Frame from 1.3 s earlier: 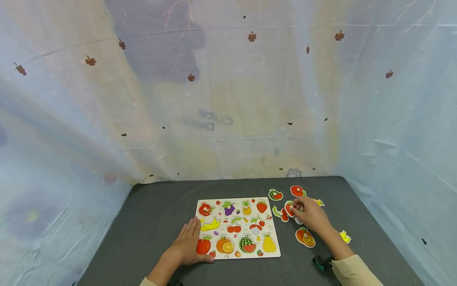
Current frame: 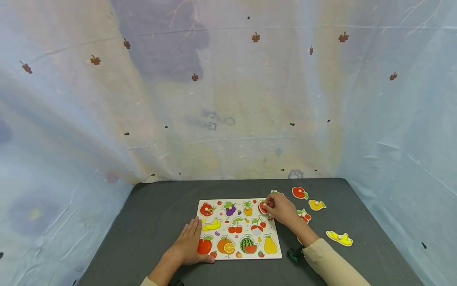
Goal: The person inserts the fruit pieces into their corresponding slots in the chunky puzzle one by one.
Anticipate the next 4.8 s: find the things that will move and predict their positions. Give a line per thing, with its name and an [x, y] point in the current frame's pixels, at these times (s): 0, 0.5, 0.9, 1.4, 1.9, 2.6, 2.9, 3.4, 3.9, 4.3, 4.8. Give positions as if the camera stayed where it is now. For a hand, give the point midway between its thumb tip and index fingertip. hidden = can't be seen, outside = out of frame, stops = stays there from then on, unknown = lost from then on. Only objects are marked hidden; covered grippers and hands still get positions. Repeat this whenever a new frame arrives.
right hand: [263, 208] [262, 208] [261, 208] [261, 208] [261, 209] [270, 213] [279, 215] [296, 218] [314, 223] [327, 228] [338, 236]

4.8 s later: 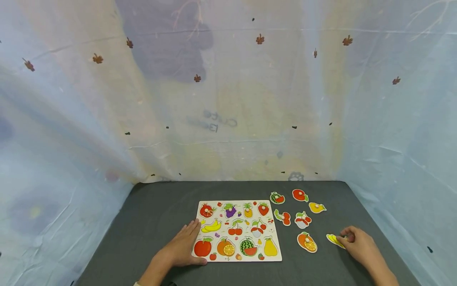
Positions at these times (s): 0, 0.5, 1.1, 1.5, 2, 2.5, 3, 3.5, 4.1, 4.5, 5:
yellow banana puzzle piece: [338, 241] [338, 241] [330, 235] [315, 226] [298, 220] [278, 218] [260, 217] [247, 218] [233, 220] [224, 223] [216, 226]
right hand: [338, 239] [338, 243] [330, 236] [315, 228] [297, 223] [278, 220] [260, 219] [246, 220] [232, 221] [223, 224] [215, 227]

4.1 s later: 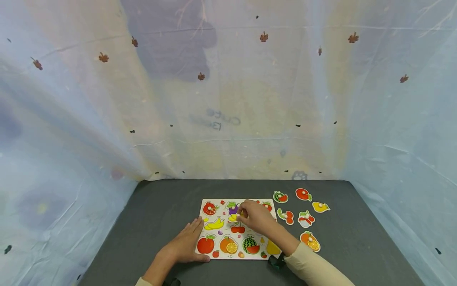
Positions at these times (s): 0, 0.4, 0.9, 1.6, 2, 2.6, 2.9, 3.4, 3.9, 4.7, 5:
yellow banana puzzle piece: [236, 218] [227, 221] [219, 224] [213, 225] stops
right hand: [235, 219] [226, 222] [218, 225] [212, 226] [210, 227] [215, 227] [220, 225] [231, 223] [244, 224] [274, 218] [282, 218]

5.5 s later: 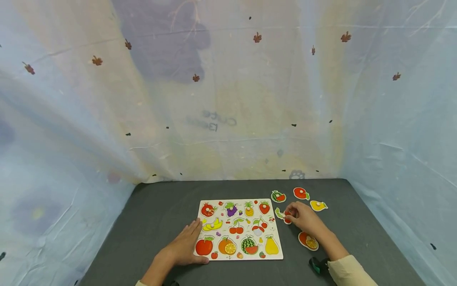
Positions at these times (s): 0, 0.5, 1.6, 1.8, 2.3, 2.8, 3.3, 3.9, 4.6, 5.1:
red cherries puzzle piece: [284, 216] [284, 216] [284, 216] [283, 216] [278, 217] [268, 220] [257, 223] [247, 224] [236, 226] [235, 227]
right hand: [283, 218] [282, 219] [281, 219] [280, 219] [276, 218] [265, 222] [255, 224] [244, 226] [235, 227] [232, 227]

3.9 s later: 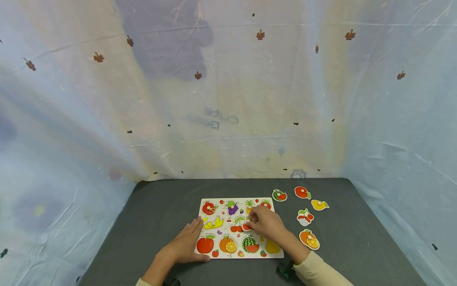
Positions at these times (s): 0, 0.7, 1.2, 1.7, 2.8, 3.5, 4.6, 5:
red cherries puzzle piece: [248, 223] [238, 225] stops
right hand: [245, 225] [236, 226] [233, 226] [233, 226] [237, 229] [249, 227] [288, 219] [298, 217]

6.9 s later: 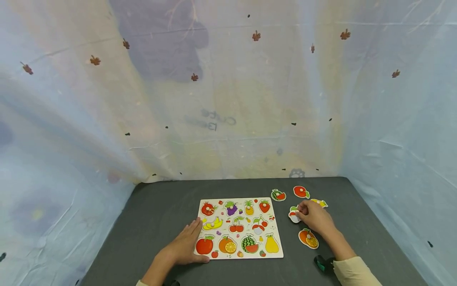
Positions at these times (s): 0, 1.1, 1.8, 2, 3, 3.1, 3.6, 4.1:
red and white lychee puzzle piece: [296, 214] [275, 219] [265, 224] [262, 224] stops
right hand: [296, 215] [273, 218] [263, 222] [260, 223] [257, 225] stops

